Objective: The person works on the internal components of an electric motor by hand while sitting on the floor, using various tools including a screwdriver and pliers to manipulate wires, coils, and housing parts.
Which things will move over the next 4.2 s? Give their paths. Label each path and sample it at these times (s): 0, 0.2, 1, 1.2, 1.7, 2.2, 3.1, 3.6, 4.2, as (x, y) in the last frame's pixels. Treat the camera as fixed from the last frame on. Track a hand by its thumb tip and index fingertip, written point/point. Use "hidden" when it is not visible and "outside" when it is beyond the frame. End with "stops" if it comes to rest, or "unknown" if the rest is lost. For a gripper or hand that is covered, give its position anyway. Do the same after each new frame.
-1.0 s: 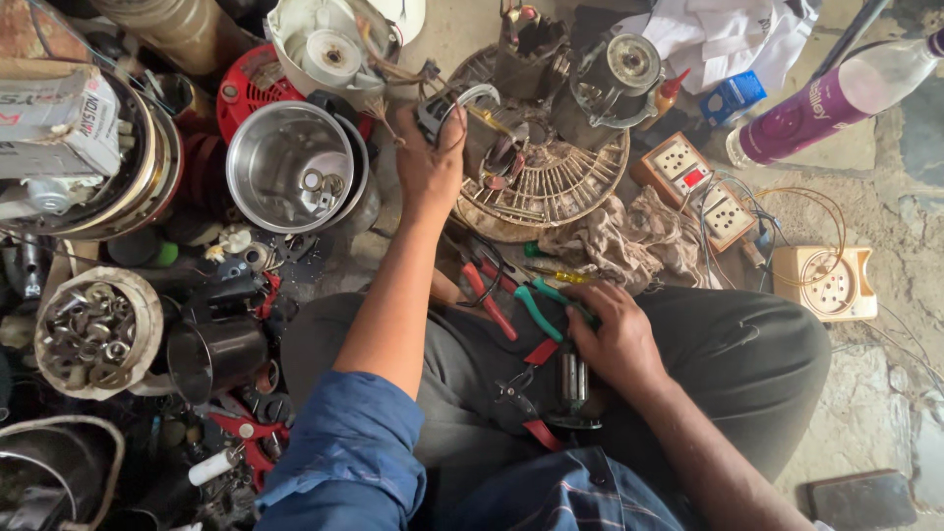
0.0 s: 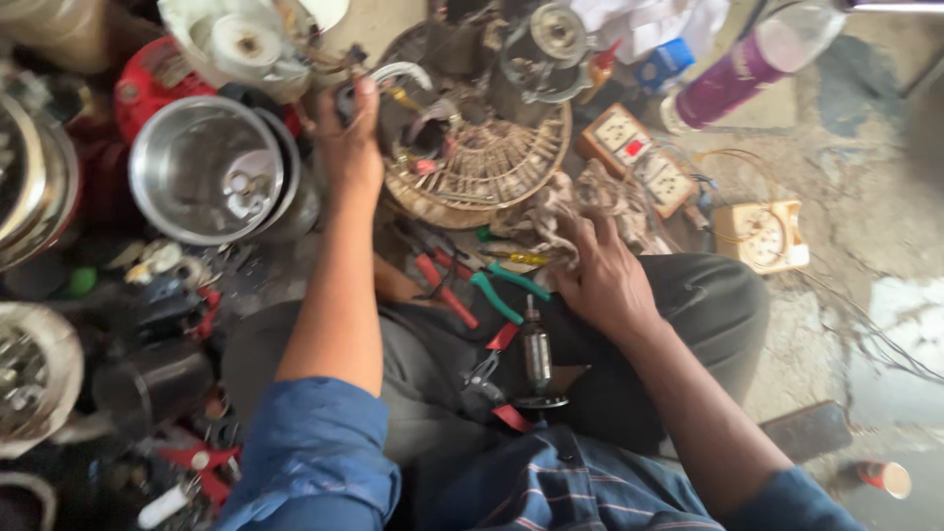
green-handled screwdriver with yellow shaft: (485, 233) (488, 233) (499, 235) (486, 233) (568, 243) (457, 227) (475, 220) (485, 204) (483, 196)
dirty brown rag: (583, 221) (575, 218) (587, 196) stops
left hand: (368, 87)/(355, 88) (364, 84)/(361, 85) (353, 92)/(340, 90) (356, 89)/(345, 85) (361, 83)/(362, 88) (364, 76)/(370, 96) (371, 81)/(367, 101) (432, 175)/(377, 75) (432, 172)/(377, 81)
right hand: (558, 269)/(566, 224) (572, 236)/(577, 229) (540, 245)/(517, 225) (511, 233)/(494, 217) (622, 242)/(613, 235) (501, 267)/(493, 227) (507, 253)/(509, 217) (524, 232)/(498, 195) (510, 213)/(487, 185)

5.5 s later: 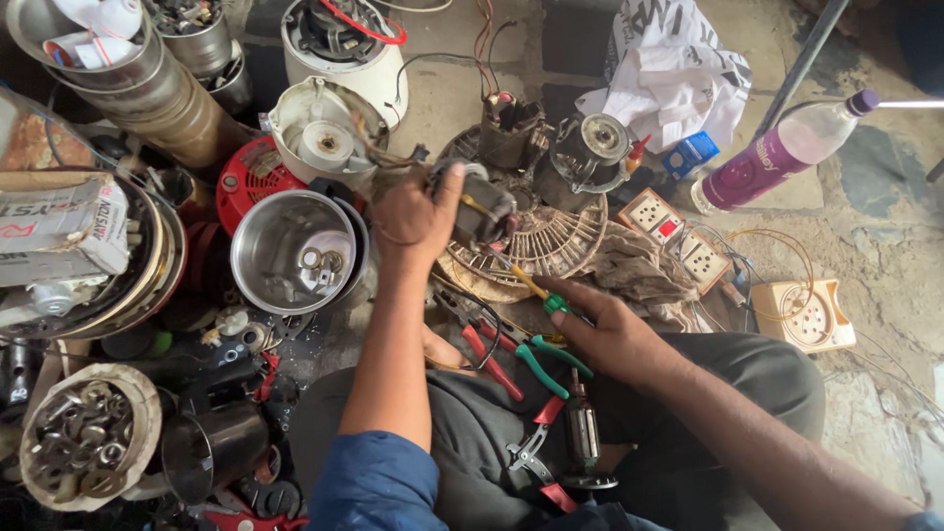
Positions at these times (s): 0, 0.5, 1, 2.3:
green-handled screwdriver with yellow shaft: (546, 296) (546, 294) (547, 288) (571, 255)
left hand: (458, 169)/(441, 185) (451, 160)/(439, 164) (451, 159)/(440, 167) (461, 155)/(436, 176)
right hand: (554, 319)/(538, 279) (556, 314)/(536, 275) (553, 305)/(534, 273) (612, 235)/(603, 214)

